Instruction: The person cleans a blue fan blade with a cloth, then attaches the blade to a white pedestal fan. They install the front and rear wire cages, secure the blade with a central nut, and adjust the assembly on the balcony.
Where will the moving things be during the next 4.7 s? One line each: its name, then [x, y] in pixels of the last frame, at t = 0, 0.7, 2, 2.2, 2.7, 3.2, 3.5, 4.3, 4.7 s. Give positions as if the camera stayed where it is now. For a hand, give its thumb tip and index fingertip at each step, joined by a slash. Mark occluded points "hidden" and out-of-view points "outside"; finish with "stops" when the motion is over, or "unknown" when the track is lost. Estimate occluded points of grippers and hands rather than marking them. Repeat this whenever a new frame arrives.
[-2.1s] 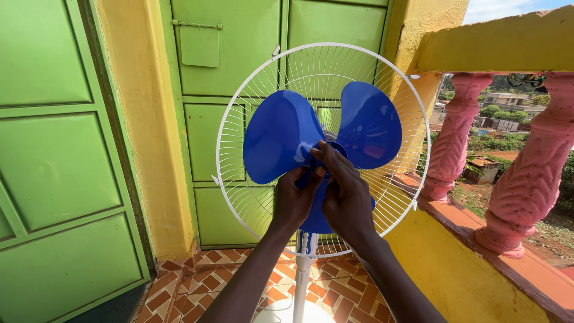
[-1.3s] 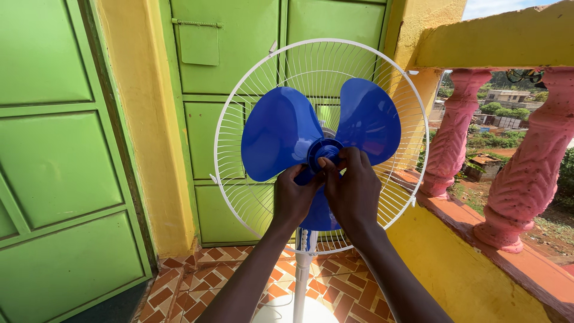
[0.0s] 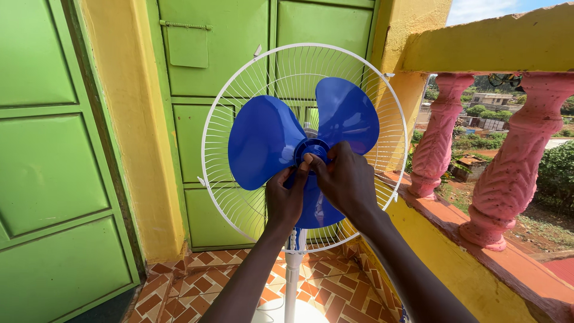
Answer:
left hand: [307, 166]/[307, 170] [309, 168]/[311, 170] [309, 174]/[305, 172] [310, 175]/[307, 174] [307, 174]/[304, 171] [309, 175]/[306, 174] [308, 176]/[304, 173] [311, 178]/[307, 173] [305, 176]/[293, 172]
right hand: [310, 160]/[328, 160] [307, 158]/[328, 163] [308, 156]/[326, 180] [311, 152]/[320, 177] [306, 169]/[325, 170] [309, 174]/[320, 180] [321, 184]/[333, 172] [310, 175]/[324, 182] [322, 178]/[339, 178]

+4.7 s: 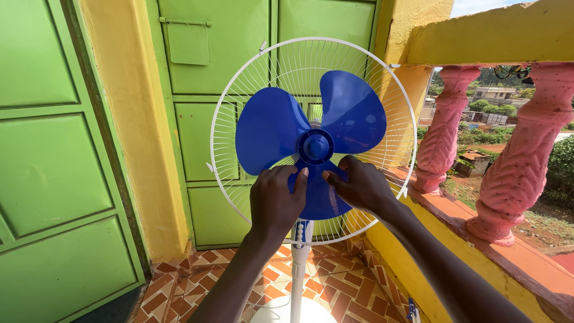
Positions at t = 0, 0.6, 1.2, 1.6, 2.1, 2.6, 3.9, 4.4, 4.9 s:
left hand: [307, 170]/[295, 166] [311, 155]/[312, 145] [315, 157]/[297, 149] [315, 142]/[296, 148] [313, 161]/[304, 144] [320, 160]/[303, 150] [314, 157]/[306, 151] [324, 156]/[305, 150] [325, 150]/[308, 147]
right hand: [324, 172]/[342, 171] [335, 162]/[339, 141] [328, 146]/[331, 155] [324, 148]/[330, 158] [331, 153]/[341, 159] [329, 152]/[341, 163] [331, 154]/[340, 158] [329, 149]/[340, 164] [331, 153]/[340, 165]

